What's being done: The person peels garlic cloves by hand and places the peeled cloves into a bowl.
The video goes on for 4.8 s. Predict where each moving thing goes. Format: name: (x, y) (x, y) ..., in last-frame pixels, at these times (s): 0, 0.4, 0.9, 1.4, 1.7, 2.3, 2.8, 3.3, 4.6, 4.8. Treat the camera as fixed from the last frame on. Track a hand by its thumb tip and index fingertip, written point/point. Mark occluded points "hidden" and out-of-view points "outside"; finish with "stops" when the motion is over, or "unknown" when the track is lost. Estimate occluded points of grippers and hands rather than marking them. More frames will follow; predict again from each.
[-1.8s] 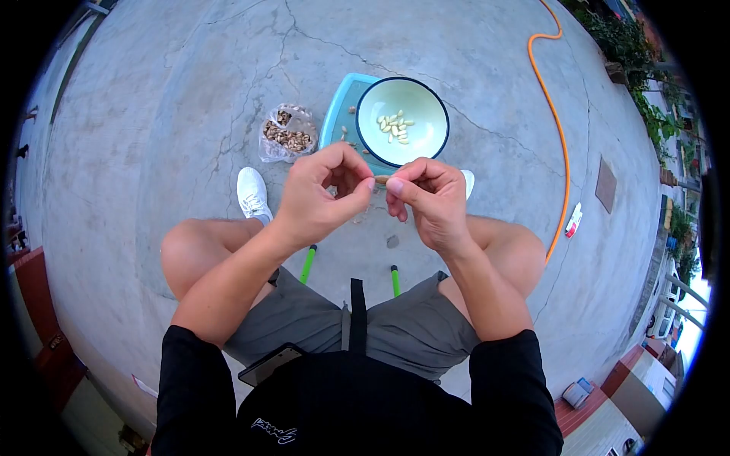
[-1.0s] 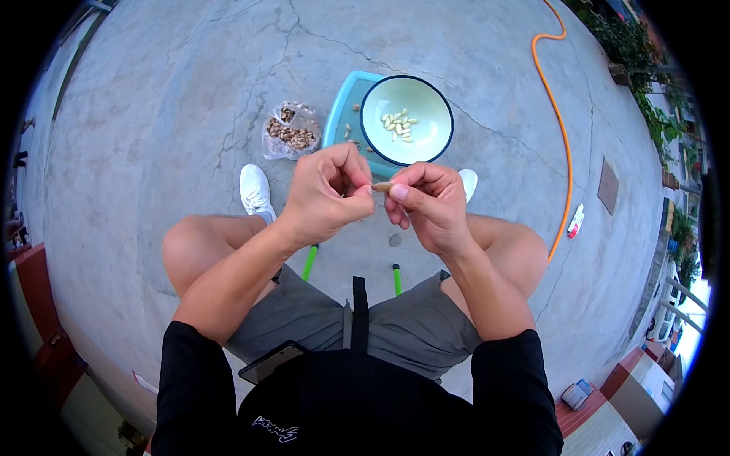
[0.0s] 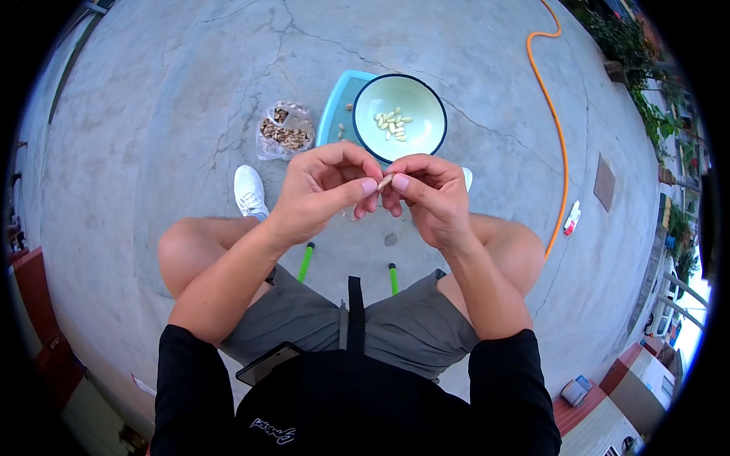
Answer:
garlic clove: (386, 181) (379, 175) (376, 177) (375, 180) (378, 176) (378, 176) (376, 180) (381, 178) (372, 183) (371, 184)
left hand: (371, 180)/(376, 173) (370, 178)/(373, 168) (357, 169)/(367, 162) (347, 167)/(356, 162) (348, 166)/(357, 162) (366, 170)/(370, 170) (369, 175)/(368, 173) (369, 177)/(366, 172) (368, 181)/(364, 177) (366, 182)/(358, 177)
right hand: (400, 176)/(391, 168) (383, 180)/(374, 160) (386, 181)/(386, 168) (386, 182)/(387, 171) (389, 179)/(388, 167) (389, 180)/(389, 170) (380, 185)/(379, 170) (389, 178)/(384, 165) (380, 189)/(379, 176) (378, 191)/(377, 178)

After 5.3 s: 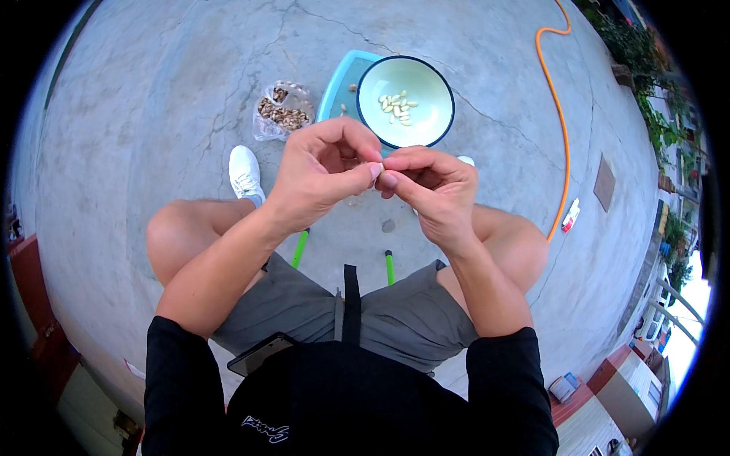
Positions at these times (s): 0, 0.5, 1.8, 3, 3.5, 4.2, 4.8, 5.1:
garlic clove: (382, 168) (381, 172) (380, 174) (396, 166) (392, 165) (385, 180) (396, 174) (423, 147)
left hand: (378, 167)/(371, 155) (374, 173)/(367, 166) (374, 171)/(368, 161) (370, 165)/(363, 158) (378, 164)/(384, 152) (376, 180)/(374, 174) (375, 173)/(375, 168) (378, 182)/(380, 176)
right hand: (389, 174)/(388, 159) (389, 181)/(389, 168) (387, 179)/(391, 163) (404, 166)/(398, 150) (400, 169)/(395, 154) (395, 182)/(396, 172) (404, 175)/(401, 164) (431, 143)/(423, 130)

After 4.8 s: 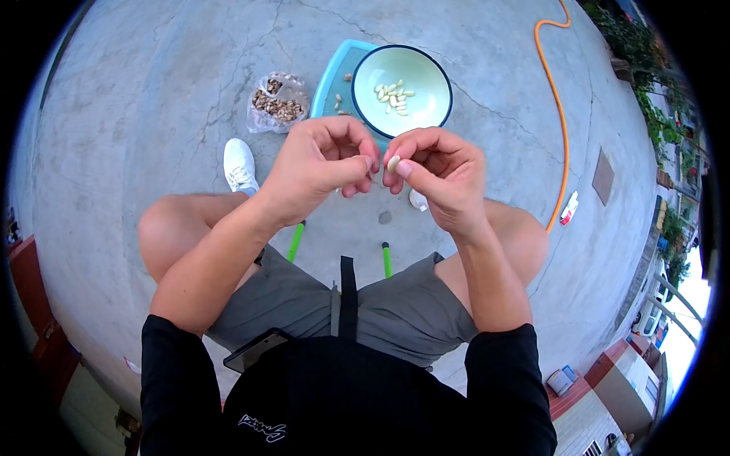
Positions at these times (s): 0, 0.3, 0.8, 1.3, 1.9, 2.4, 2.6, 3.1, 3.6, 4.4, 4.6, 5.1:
garlic clove: (392, 163) (421, 134) (433, 108) hidden hidden hidden hidden hidden hidden hidden hidden hidden
enamel bowl with dark blue rim: (401, 92) (401, 92) (401, 92) (401, 92) (401, 92) (406, 84) (440, 76) (455, 95) (452, 95) (405, 81) stops
left hand: (370, 162)/(371, 157) (374, 172)/(376, 165) (384, 178)/(386, 184) (388, 192)/(387, 196) (383, 238)/(380, 227) (343, 226)/(345, 219) (334, 197)/(338, 188) (376, 115)/(384, 72) (365, 103)/(368, 77) (331, 95)/(337, 77) (323, 75)/(324, 63) (321, 184)/(310, 168)
right hand: (401, 164)/(397, 152) (430, 130)/(421, 117) (446, 100)/(437, 107) (445, 97)/(437, 97) (407, 109)/(402, 105) (396, 128)/(390, 119) (424, 119)/(417, 110) (445, 139)/(444, 141) (445, 139)/(444, 140) (414, 126)/(414, 122) (414, 126)/(411, 114) (340, 138)/(337, 113)

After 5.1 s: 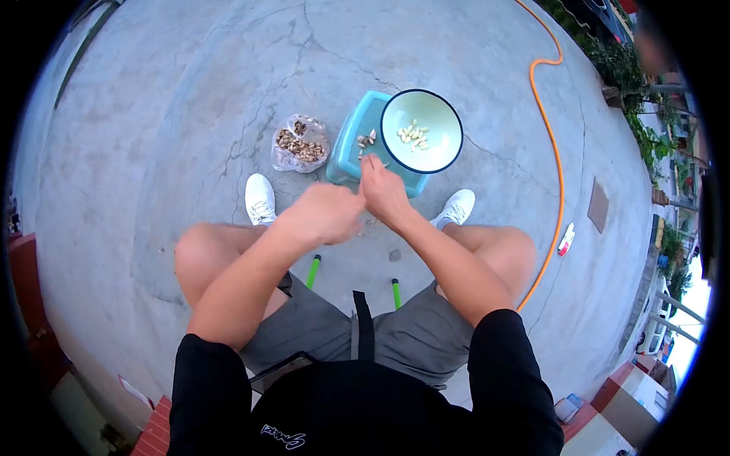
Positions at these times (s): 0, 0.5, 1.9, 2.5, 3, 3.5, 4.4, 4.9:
garlic clove: hidden hidden (361, 136) (433, 172) (445, 175) (439, 177) stops
left hand: (355, 220)/(344, 206) (357, 221)/(353, 206) (356, 181)/(349, 168) (424, 168)/(426, 165) (439, 174)/(436, 173) (430, 171)/(431, 171) (418, 176)/(418, 173) (424, 174)/(422, 170)
right hand: (366, 181)/(364, 159) (366, 166)/(370, 141) (369, 140)/(370, 132) (447, 169)/(438, 164) (454, 179)/(451, 172) (451, 178)/(447, 173) (447, 182)/(446, 177) (439, 186)/(447, 179)

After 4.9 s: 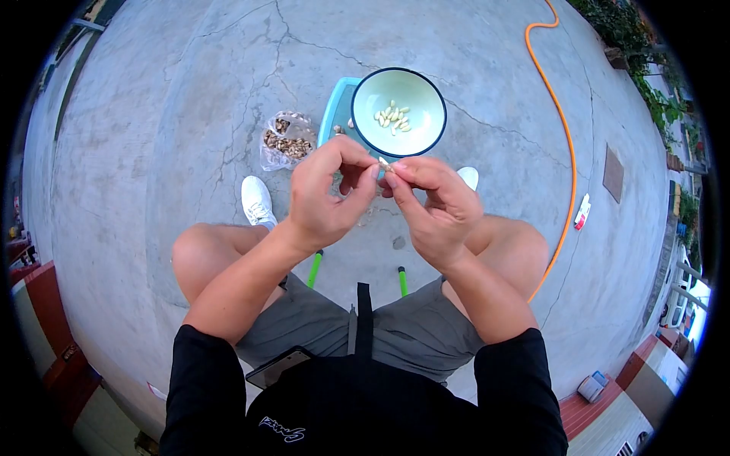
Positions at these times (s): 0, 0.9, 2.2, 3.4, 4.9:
right hand: (392, 177)/(400, 168) (392, 172)/(396, 159) (388, 174)/(382, 151) (396, 168)/(393, 151) (395, 166)/(388, 152)

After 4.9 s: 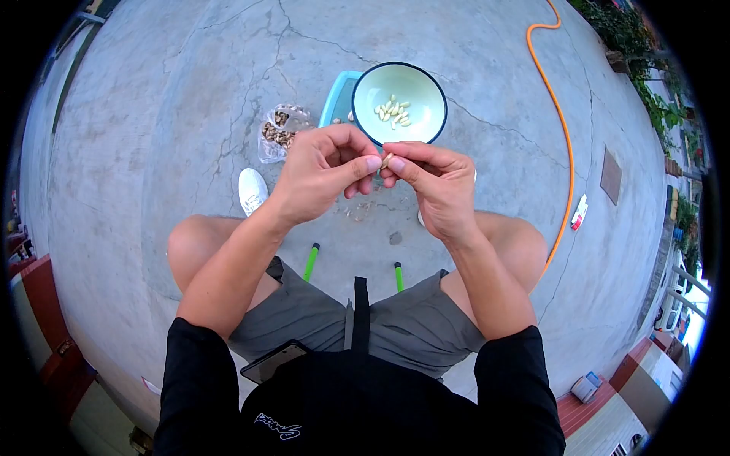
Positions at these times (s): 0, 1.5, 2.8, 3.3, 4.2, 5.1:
garlic clove: (387, 161) (386, 164) (386, 164) (385, 164) (383, 169) (373, 185)
left hand: (376, 156)/(376, 158) (377, 170)/(375, 164) (378, 172)/(375, 167) (377, 171)/(375, 168) (375, 165)/(379, 175) (373, 185)/(358, 186)
right hand: (397, 157)/(389, 144) (396, 160)/(394, 149) (396, 158)/(392, 151) (397, 158)/(392, 151) (392, 168)/(391, 160) (379, 188)/(373, 185)

